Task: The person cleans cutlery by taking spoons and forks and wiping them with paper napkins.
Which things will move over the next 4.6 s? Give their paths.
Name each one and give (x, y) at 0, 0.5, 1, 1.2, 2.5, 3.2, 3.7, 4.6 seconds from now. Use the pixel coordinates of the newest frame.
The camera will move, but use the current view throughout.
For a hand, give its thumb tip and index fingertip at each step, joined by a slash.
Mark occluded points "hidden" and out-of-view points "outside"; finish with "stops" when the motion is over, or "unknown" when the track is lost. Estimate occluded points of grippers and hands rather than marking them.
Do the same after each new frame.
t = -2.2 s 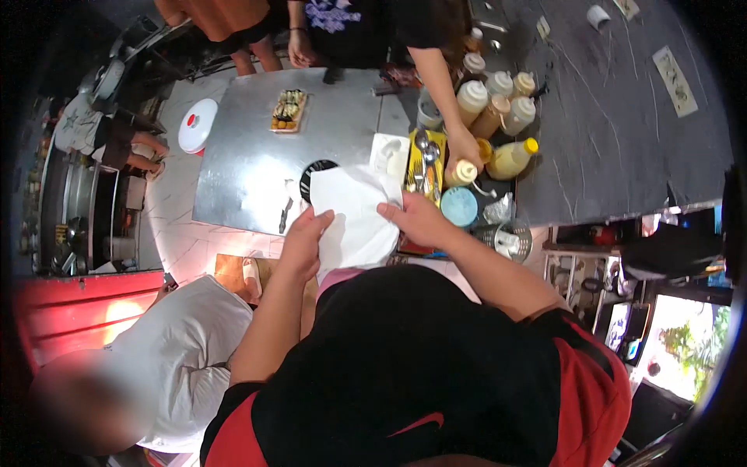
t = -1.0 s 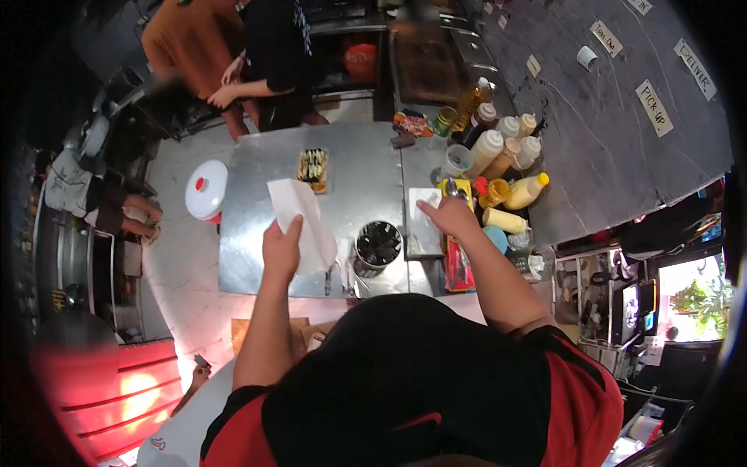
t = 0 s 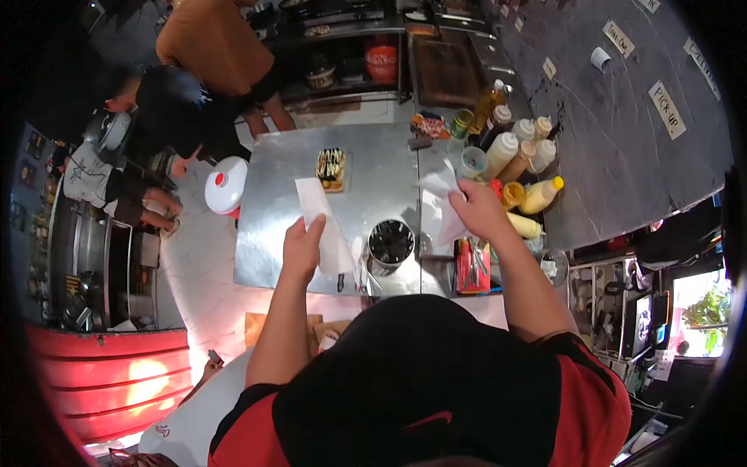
white paper napkin: (324, 225) (330, 213) (392, 233) (399, 232) (395, 252) (423, 226) (430, 260) (374, 272)
white paper napkin: (444, 201) (387, 217) (399, 230) (401, 230) (394, 252) (422, 225) (429, 261) hidden
left hand: (322, 216)/(328, 218) (356, 222)/(365, 213) (368, 231)/(375, 215) (363, 224)/(378, 214) (390, 232)/(389, 228) (394, 234)/(397, 221) (364, 252)/(377, 249) (376, 269)/(370, 264)
right hand: (451, 195)/(457, 196) (430, 199)/(421, 190) (433, 206)/(436, 206) (433, 207)/(435, 207) (424, 233)/(413, 214) (456, 223)/(448, 213) (471, 241)/(471, 248) (477, 218)/(486, 225)

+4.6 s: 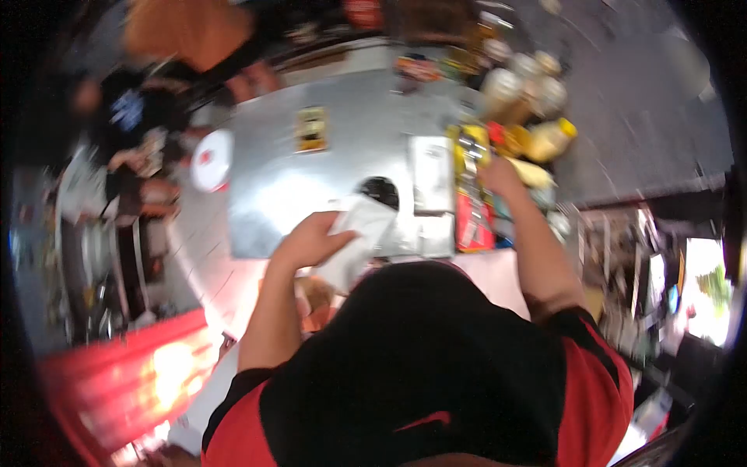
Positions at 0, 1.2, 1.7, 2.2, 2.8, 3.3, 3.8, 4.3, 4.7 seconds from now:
white paper napkin: (354, 239) (358, 228) (349, 232) (348, 223) (367, 212) (373, 214) (371, 222) (371, 226) (364, 224)
metal spoon: hidden hidden hidden hidden (418, 190) (396, 176) (383, 177) (386, 177) (404, 163)
left hand: (354, 237)/(350, 230) (358, 218)/(360, 212) (347, 223)/(349, 217) (344, 214)/(351, 205) (345, 177)/(376, 182) (337, 179)/(381, 179) (357, 180)/(382, 196) (373, 194)/(387, 203) (362, 203)/(377, 189)
right hand: (475, 166)/(487, 173) (489, 169)/(491, 173) (472, 165)/(481, 172) (494, 160)/(498, 161) (435, 201)/(436, 209) (395, 197)/(402, 197) (379, 203)/(384, 206) (380, 205)/(382, 208) (398, 194)/(407, 193)

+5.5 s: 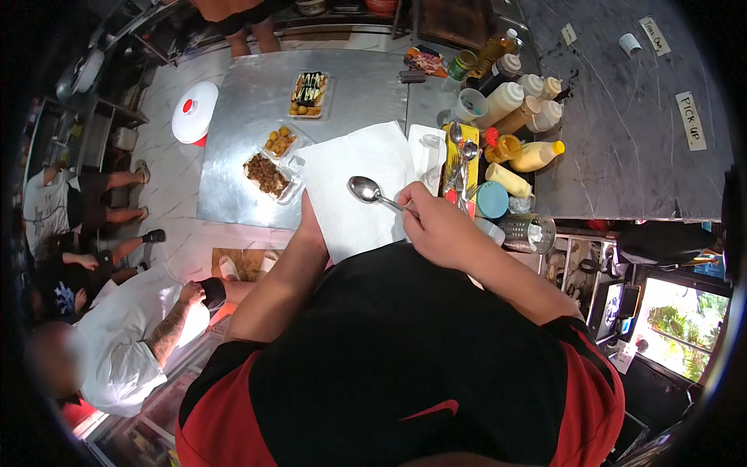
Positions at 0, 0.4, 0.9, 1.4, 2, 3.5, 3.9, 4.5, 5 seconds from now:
metal spoon: (385, 201) (376, 208) (374, 202) (373, 207) (367, 206) (388, 219) (376, 213) (372, 207) (368, 203)
metal fork: hidden hidden hidden hidden hidden (393, 215) (377, 206) (372, 202) (369, 199)
left hand: (330, 163)/(364, 154) (324, 166)/(356, 156) (320, 164)/(350, 158) (319, 168)/(348, 160) (310, 156)/(346, 150) (337, 166)/(365, 167) (323, 166)/(353, 160) (322, 160)/(349, 156) (317, 161)/(346, 155)
right hand: (407, 216)/(407, 203) (395, 222)/(397, 211) (393, 214)/(398, 208) (403, 217)/(410, 213) (474, 192)/(481, 194) (367, 188)/(365, 183) (401, 180)/(415, 183) (409, 226)/(414, 231) (398, 238)/(402, 219)

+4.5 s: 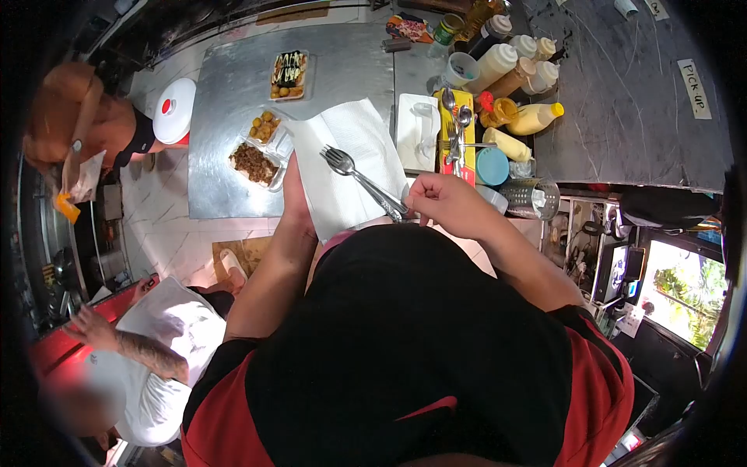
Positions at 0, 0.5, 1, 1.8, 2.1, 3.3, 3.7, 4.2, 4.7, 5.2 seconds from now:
white paper napkin: (350, 167) (345, 165) (342, 166) (349, 166) (354, 174) (359, 184) (360, 179) (362, 180) (368, 181) (371, 196)
metal spoon: (365, 186) (361, 183) (362, 178) (377, 176) (390, 186) (393, 227) (397, 213) hidden hidden hidden
metal fork: (365, 181) (361, 178) (361, 175) (376, 174) (390, 184) (395, 225) (401, 208) (413, 205) (420, 195) (427, 184)
left hand: (307, 142)/(336, 135) (302, 144)/(333, 134) (304, 146)/(334, 133) (332, 157)/(348, 140) (353, 168)/(351, 145) (353, 191)/(365, 161) (357, 192)/(362, 161) (356, 191)/(363, 162) (354, 177)/(363, 164) (343, 186)/(358, 187)
right hand: (407, 203)/(413, 207) (397, 217)/(399, 195) (395, 194)/(397, 191) (410, 187)/(413, 184) (403, 196)/(408, 193) (391, 123)/(388, 110) (369, 187)/(362, 175) (373, 191)/(367, 184) (389, 183)/(381, 172) (407, 172)/(401, 171)

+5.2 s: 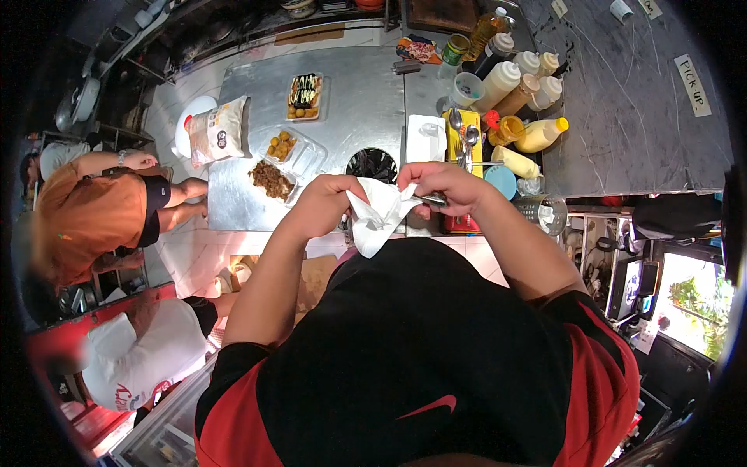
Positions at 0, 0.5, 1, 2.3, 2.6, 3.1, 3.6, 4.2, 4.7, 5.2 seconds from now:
white paper napkin: (378, 212) (378, 211) (377, 209) (370, 203) (370, 202) (384, 187) (406, 185) (440, 192) (449, 204) (449, 222)
left hand: (352, 203)/(366, 204) (346, 200)/(366, 199) (347, 199)/(366, 202) (365, 191)/(374, 187) (364, 195)/(375, 188) (379, 184)/(388, 177) (397, 181)/(405, 175) (433, 186)/(432, 177) (453, 207)/(453, 197) (462, 236)/(445, 220)
right hand: (411, 190)/(405, 189) (405, 190)/(420, 196) (386, 197)/(397, 201) (392, 192)/(395, 198) (393, 193)/(398, 195) (406, 190)/(414, 185) (441, 193)/(441, 186) (460, 210)/(456, 184) (455, 230)/(452, 228) (467, 222)/(464, 219)

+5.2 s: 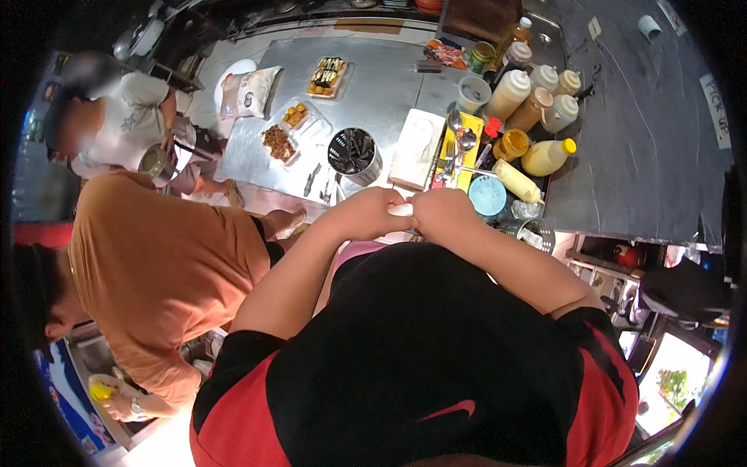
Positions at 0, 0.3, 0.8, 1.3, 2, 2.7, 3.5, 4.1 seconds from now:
white paper napkin: (402, 210) (414, 208) hidden hidden hidden hidden (318, 162) (318, 163)
left hand: (405, 225)/(399, 208) (411, 216)/(405, 206) (410, 219)/(409, 213) (403, 217)/(400, 215) (333, 211)/(337, 210) (301, 177)/(313, 168) (319, 184)/(316, 170) (320, 181)/(315, 170)
right hand: (421, 216)/(423, 213) (422, 215)/(427, 210) (415, 226)/(427, 222) (413, 222)/(421, 223) (347, 223)/(360, 221) (319, 213)/(319, 221) (318, 190)/(325, 195) (318, 201)/(326, 201)

